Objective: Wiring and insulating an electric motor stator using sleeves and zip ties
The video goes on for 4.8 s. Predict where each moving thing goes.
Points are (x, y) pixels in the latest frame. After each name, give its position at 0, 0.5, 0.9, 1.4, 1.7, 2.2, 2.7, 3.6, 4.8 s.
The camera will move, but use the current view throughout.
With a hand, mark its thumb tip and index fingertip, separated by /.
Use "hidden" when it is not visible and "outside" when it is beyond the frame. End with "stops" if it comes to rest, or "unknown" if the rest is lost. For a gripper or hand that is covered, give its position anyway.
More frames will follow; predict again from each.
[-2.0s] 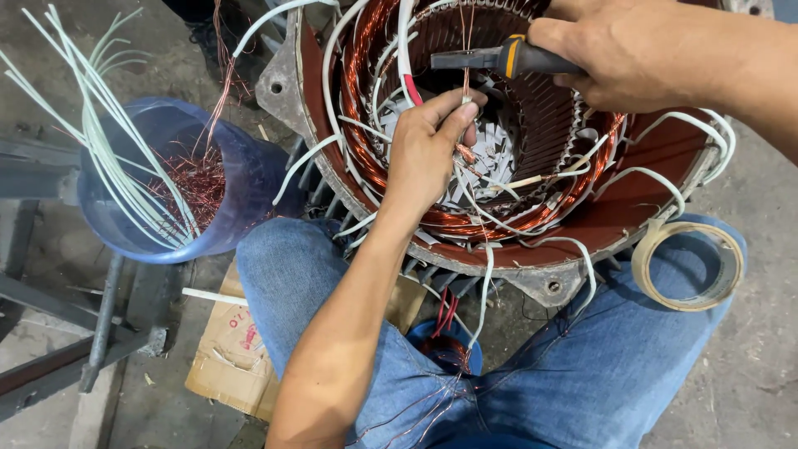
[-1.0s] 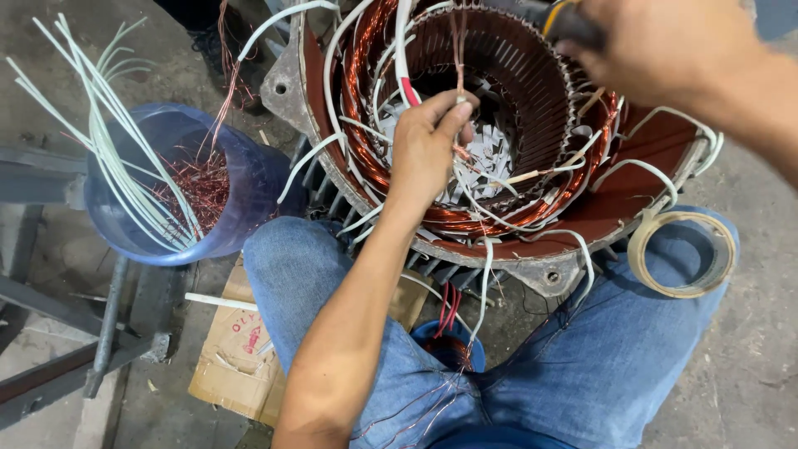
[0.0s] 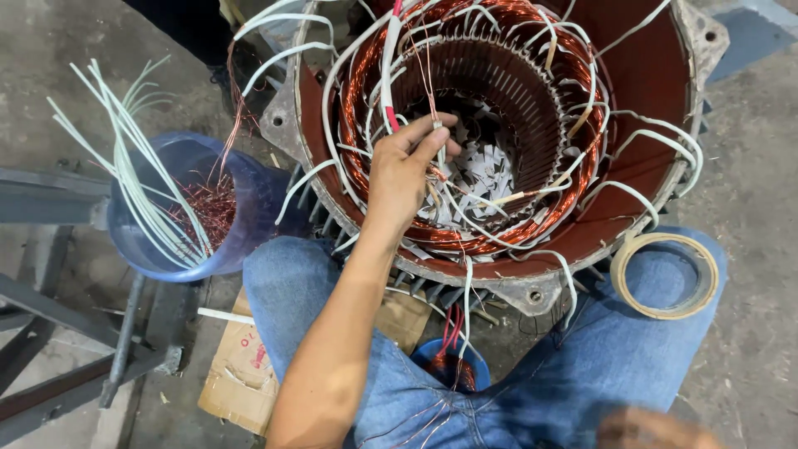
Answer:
copper wire lead with thin white sleeve: (438, 126) (435, 126) (440, 129) (444, 124) (438, 125) (440, 121) (448, 121) (431, 124) (425, 138)
left hand: (443, 131)/(454, 118) (439, 133)/(447, 121) (445, 140)/(454, 125) (444, 133)/(459, 124) (443, 130)/(456, 123) (444, 131)/(454, 119) (451, 132)/(464, 123) (442, 135)/(448, 126) (423, 121)/(431, 122)

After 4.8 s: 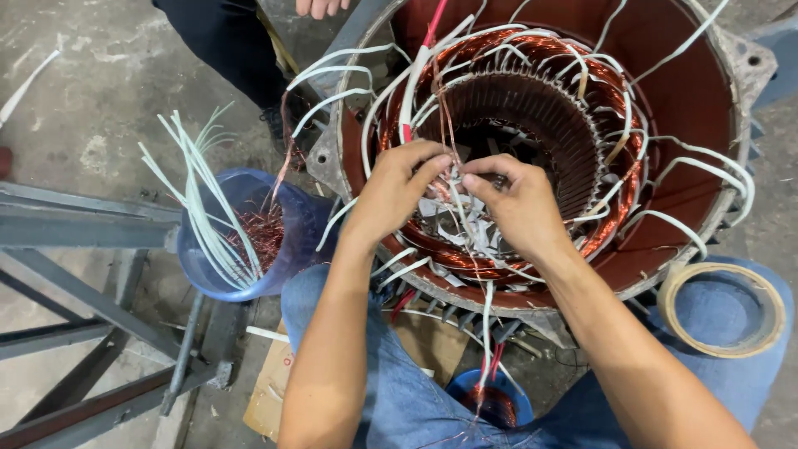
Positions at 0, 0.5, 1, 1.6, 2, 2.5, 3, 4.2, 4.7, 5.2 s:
copper wire lead with thin white sleeve: (455, 172) (459, 172) (448, 184) (449, 191) (448, 182) (451, 177) (451, 180) (446, 180) (451, 179) (452, 181)
red cable with thick white sleeve: (409, 97) (409, 97) (397, 75) (413, 85) (424, 83) (439, 74) (427, 72) (425, 75) (427, 77) (416, 78)
left hand: (453, 157)/(461, 158) (461, 154)/(464, 156) (410, 150)/(415, 124) (435, 155)/(424, 79) (440, 160)/(442, 84) (445, 154)/(448, 84) (428, 139)/(435, 147) (445, 165)/(438, 174) (451, 161)/(442, 168) (445, 165)/(443, 165)
right hand: (462, 185)/(458, 173) (457, 183)/(455, 170) (452, 193)/(447, 185) (453, 195)/(444, 192) (448, 181)/(450, 195) (449, 177)/(434, 175) (448, 176)/(435, 176) (445, 178)/(430, 192) (448, 180)/(441, 201) (451, 183)/(451, 203)

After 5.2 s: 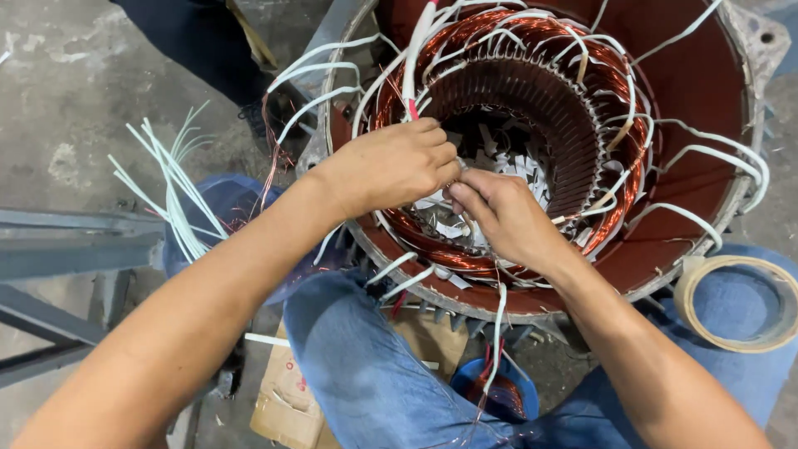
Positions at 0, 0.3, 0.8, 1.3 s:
red cable with thick white sleeve: (409, 75) (402, 60) (396, 65) (404, 54)
left hand: (445, 167)/(443, 168) (447, 171)/(439, 166) (447, 177)/(427, 175) (450, 169)/(433, 169)
right hand: (453, 187)/(454, 208) (449, 181)/(449, 197) (456, 187)/(447, 185) (454, 187)/(451, 180)

